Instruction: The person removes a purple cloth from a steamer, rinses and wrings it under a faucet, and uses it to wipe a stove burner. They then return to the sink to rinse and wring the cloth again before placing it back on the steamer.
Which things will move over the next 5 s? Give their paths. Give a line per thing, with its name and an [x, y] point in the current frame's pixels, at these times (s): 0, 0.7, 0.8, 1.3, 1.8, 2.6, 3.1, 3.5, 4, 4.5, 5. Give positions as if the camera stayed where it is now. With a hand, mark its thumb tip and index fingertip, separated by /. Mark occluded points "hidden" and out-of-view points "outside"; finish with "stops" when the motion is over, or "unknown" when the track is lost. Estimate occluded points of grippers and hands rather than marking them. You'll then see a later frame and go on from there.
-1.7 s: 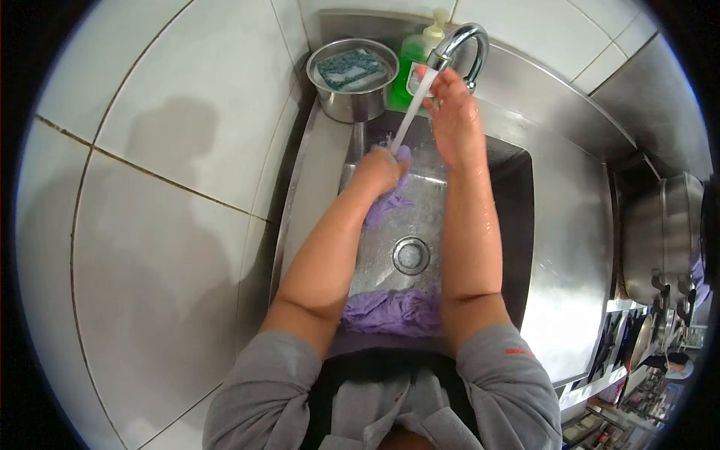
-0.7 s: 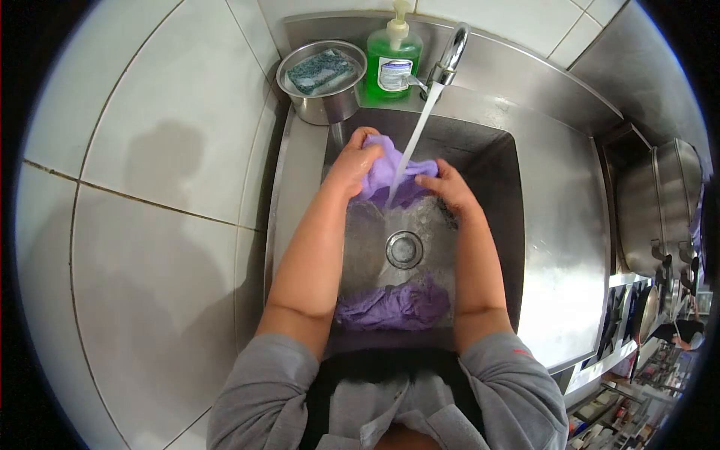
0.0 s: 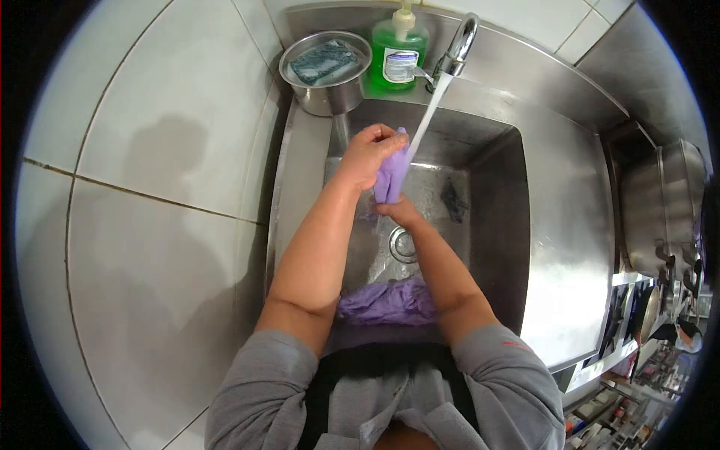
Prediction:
small light purple cloth: [390, 174] [413, 217] [413, 222] [439, 277] [451, 299] [461, 367] [439, 405] [436, 327] [451, 319] [504, 413] [499, 364]
left hand: [403, 139]/[401, 141] [405, 198]/[422, 208] [403, 207]/[425, 220] [436, 256]/[448, 253] [437, 309]/[444, 295] [470, 351]/[461, 359] [456, 395]/[447, 389] [448, 333]/[443, 327] [457, 325]/[464, 313] [501, 422]/[497, 411] [492, 325]/[487, 313]
right hand: [374, 205]/[376, 195] [420, 184]/[431, 156] [426, 179]/[439, 151] [461, 313]/[462, 289] [463, 298]/[461, 287] [490, 382]/[481, 395] [472, 392]/[441, 427] [454, 337]/[455, 324] [451, 333]/[449, 306] [507, 404]/[505, 417] [499, 335]/[500, 327]

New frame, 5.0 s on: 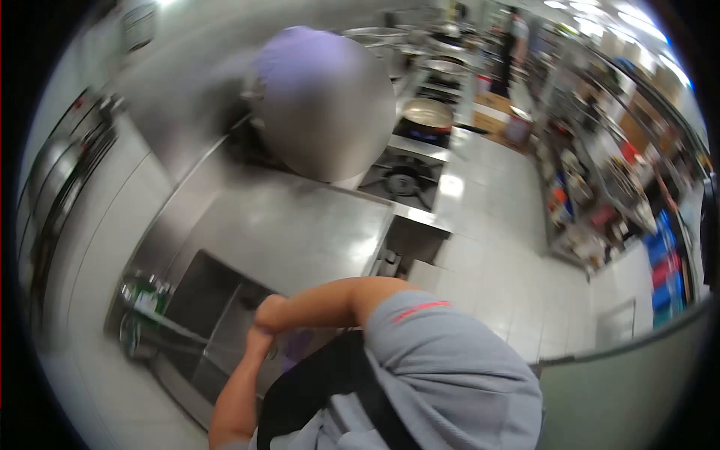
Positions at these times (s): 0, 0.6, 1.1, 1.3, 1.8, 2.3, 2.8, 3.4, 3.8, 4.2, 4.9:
small light purple cloth: [256, 340] [249, 329] [225, 314] [224, 321] [195, 301] [248, 318] [241, 286] [236, 254] [224, 245] [212, 249] [263, 296]
left hand: [272, 327]/[268, 326] [241, 325]/[236, 320] [216, 321]/[204, 302] [214, 329]/[207, 312] [163, 308]/[168, 302] [200, 311]/[210, 289] [187, 316]/[195, 303] [174, 280]/[179, 275] [168, 263]/[168, 261] [150, 271]/[150, 270] [251, 229]/[263, 223]
right hand: [272, 326]/[270, 323] [253, 341]/[255, 338] [230, 322]/[229, 317] [226, 322]/[227, 312] [217, 265]/[219, 263] [261, 248]/[245, 285] [258, 214]/[250, 204] [262, 177]/[260, 168] [258, 169]/[254, 161] [263, 172]/[255, 166] [249, 242]/[247, 220]

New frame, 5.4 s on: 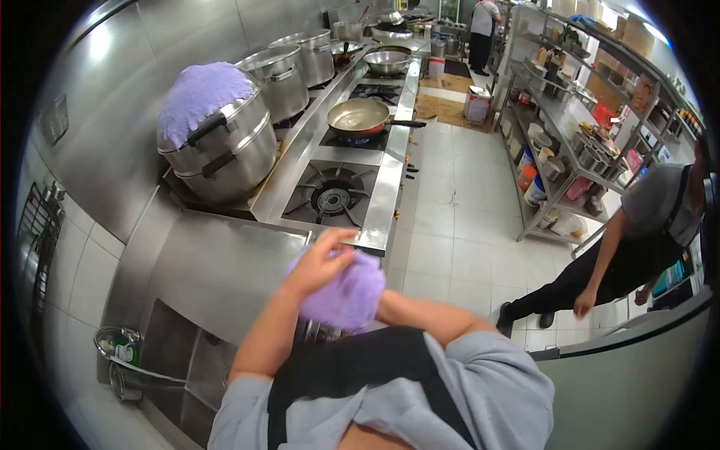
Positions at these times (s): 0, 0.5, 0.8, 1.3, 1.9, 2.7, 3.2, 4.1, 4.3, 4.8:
small light purple cloth: [341, 288] [468, 225] [496, 180] [507, 151] [488, 110] [440, 70] [407, 83] stops
left hand: [348, 253]/[352, 233] [420, 210]/[423, 208] [432, 187]/[435, 186] [444, 174]/[442, 176] [428, 182]/[424, 186] [438, 190]/[437, 196] [455, 166]/[456, 171] [496, 216]/[493, 224] [514, 238]/[511, 246] [522, 282]/[522, 289]
right hand: [342, 257]/[318, 261] [452, 212]/[446, 208] [480, 172]/[478, 170] [500, 138]/[500, 137] [489, 98]/[489, 97] [438, 60]/[439, 60] [406, 81]/[402, 75] [410, 84]/[404, 80] [408, 71]/[401, 72] [394, 198]/[383, 202]

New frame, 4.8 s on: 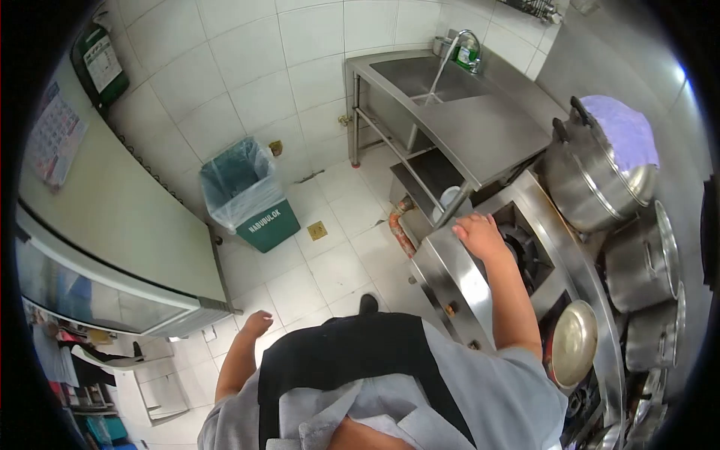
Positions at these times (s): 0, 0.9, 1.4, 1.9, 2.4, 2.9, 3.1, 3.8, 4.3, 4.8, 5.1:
large darker purple cloth: hidden hidden [396, 115] [396, 115] [396, 115] [393, 113] [401, 88] [414, 64] [427, 85] [429, 111] [429, 122]
dark scouring pad: hidden [454, 128] [454, 128] [454, 128] [454, 128] [454, 128] [454, 128] [454, 128] [454, 128] [455, 125] [432, 119]
left hand: [273, 320]/[270, 316] [282, 141]/[283, 141] [364, 60]/[366, 56] [393, 60]/[398, 49] [421, 56]/[427, 49] [421, 56]/[428, 50] [420, 61]/[429, 56] [398, 72]/[402, 76] [432, 74]/[436, 74] [418, 105]/[414, 103] [403, 113]/[400, 112]
right hand: [458, 227]/[462, 220] [431, 118]/[448, 108] [397, 84]/[405, 79] [417, 99]/[423, 104] [417, 118]/[418, 121] [400, 116]/[405, 119] [411, 89]/[413, 90] [426, 53]/[426, 54] [456, 86]/[459, 90] [455, 121]/[460, 122] [421, 102]/[424, 104]

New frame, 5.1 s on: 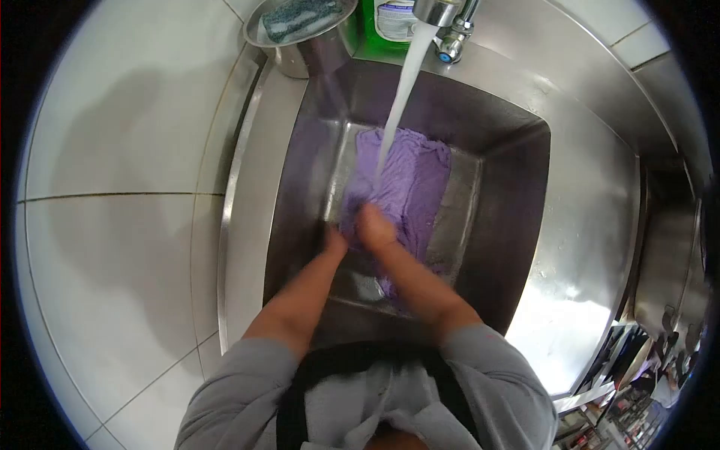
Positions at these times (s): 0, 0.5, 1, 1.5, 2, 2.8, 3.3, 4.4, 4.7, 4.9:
large darker purple cloth: [399, 197] [398, 206] [390, 211] [389, 221] [397, 223] [397, 230] [397, 223] [399, 217] [396, 215] [384, 226]
dark scouring pad: [409, 204] [337, 246] [337, 248] [351, 210] [431, 196] [327, 251] [356, 230] [466, 173] [323, 240] [421, 170]
left hand: [350, 228]/[340, 222] [335, 252]/[331, 249] [329, 264]/[330, 265] [326, 267]/[327, 267] [360, 188]/[361, 180] [339, 265]/[331, 261] [344, 264]/[335, 259] [362, 204]/[365, 185] [334, 259]/[329, 254] [332, 269]/[328, 271]
right hand: [375, 210]/[379, 203] [355, 233]/[355, 227] [364, 215]/[370, 211] [353, 212]/[354, 207] [433, 196]/[440, 190] [354, 230]/[352, 227] [371, 212]/[370, 209] [449, 174]/[457, 171] [343, 228]/[341, 223] [405, 182]/[408, 182]

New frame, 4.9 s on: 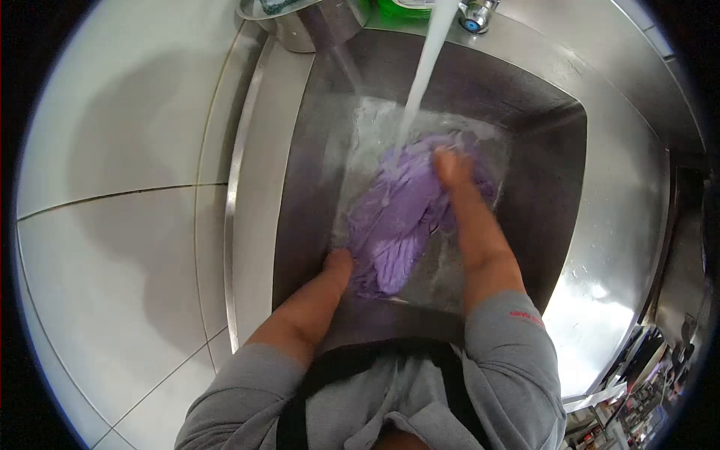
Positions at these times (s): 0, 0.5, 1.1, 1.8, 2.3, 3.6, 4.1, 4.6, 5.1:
dark scouring pad: [444, 152] [434, 129] [437, 143] hidden hidden [352, 246] [366, 239] [382, 203] [380, 182]
left hand: [350, 256]/[346, 258] [353, 255]/[346, 256] [370, 251]/[363, 241] [353, 259]/[353, 253] [350, 264]/[352, 253] [356, 263]/[358, 258] [353, 268]/[354, 265] [366, 225]/[365, 216] [355, 265]/[356, 263]
right hand: [428, 164]/[431, 165] [424, 144]/[428, 143] [432, 148]/[438, 148] [387, 197]/[384, 193] [405, 193]/[409, 189] [365, 239]/[363, 234] [386, 222]/[384, 216] [390, 201]/[393, 199] [389, 187]/[394, 186]

